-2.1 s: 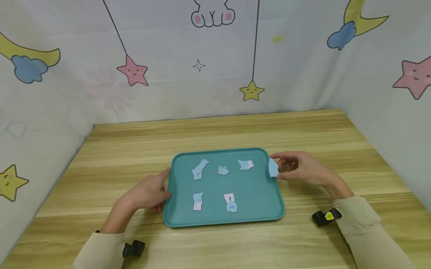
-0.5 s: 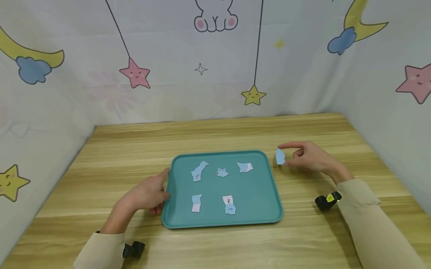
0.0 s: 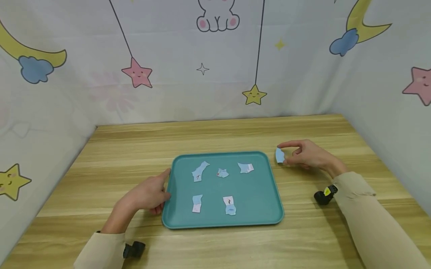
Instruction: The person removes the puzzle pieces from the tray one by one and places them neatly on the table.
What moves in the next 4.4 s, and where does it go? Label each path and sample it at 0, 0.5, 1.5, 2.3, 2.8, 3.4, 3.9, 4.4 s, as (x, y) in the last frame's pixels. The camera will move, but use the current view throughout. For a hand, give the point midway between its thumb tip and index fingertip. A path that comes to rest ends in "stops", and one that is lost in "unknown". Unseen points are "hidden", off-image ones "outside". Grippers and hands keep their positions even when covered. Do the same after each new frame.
right hand: (275, 155) (274, 155) (274, 155) (265, 152) (254, 164) (237, 183) (232, 192) (228, 199)

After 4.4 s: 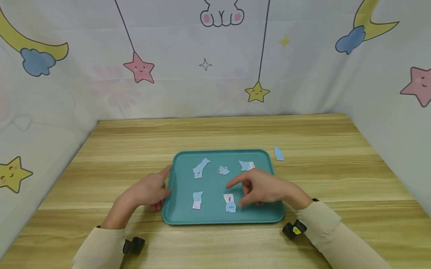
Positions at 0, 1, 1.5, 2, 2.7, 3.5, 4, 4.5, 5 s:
blue and white puzzle piece with red mark: (230, 203) (230, 203) (230, 202) (232, 200) (235, 195) (246, 182) (252, 177) (259, 172) (266, 168)
right hand: (229, 197) (224, 202) (225, 202) (227, 199) (231, 194) (241, 180) (247, 176) (255, 172) (262, 168)

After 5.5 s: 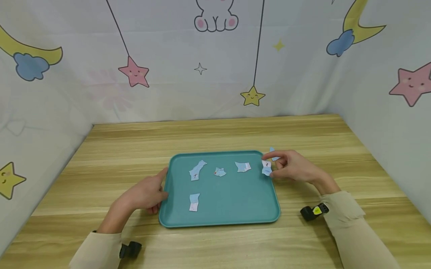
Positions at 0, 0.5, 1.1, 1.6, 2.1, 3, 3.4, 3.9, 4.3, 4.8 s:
blue and white puzzle piece with red mark: (267, 168) (272, 164) (282, 161) (286, 157) (290, 157) stops
right hand: (261, 167) (267, 164) (276, 160) (280, 157) (284, 156) (284, 154) (283, 154) (283, 154) (284, 152) (280, 146)

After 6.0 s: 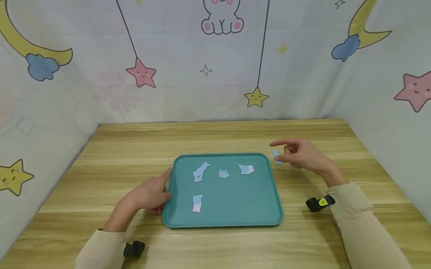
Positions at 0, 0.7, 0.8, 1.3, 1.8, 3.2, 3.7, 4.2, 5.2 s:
right hand: (269, 152) (259, 156) (257, 157) (249, 162) (242, 166) (218, 180) (212, 185) (205, 190) (196, 196)

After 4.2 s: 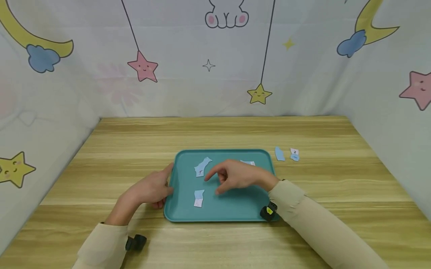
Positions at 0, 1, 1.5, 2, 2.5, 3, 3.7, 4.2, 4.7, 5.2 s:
blue puzzle piece with pale pink end: (199, 198) (199, 198) (199, 198) (198, 201) (198, 201) (199, 200) (199, 199) (201, 194) (210, 184) (223, 179)
right hand: (207, 186) (198, 192) (195, 193) (197, 194) (197, 195) (199, 194) (201, 194) (204, 190) (213, 181) (225, 176)

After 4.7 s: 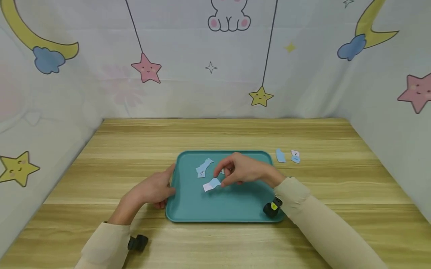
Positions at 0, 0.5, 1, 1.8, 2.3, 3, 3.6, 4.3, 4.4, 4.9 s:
blue puzzle piece with pale pink end: (211, 185) (224, 179) (244, 181) (244, 181) (245, 183) (229, 178) (231, 181) (233, 181) (234, 179) (244, 169)
right hand: (215, 181) (227, 177) (239, 174) (242, 179) (243, 179) (237, 174) (233, 179) (236, 177) (237, 176) (248, 168)

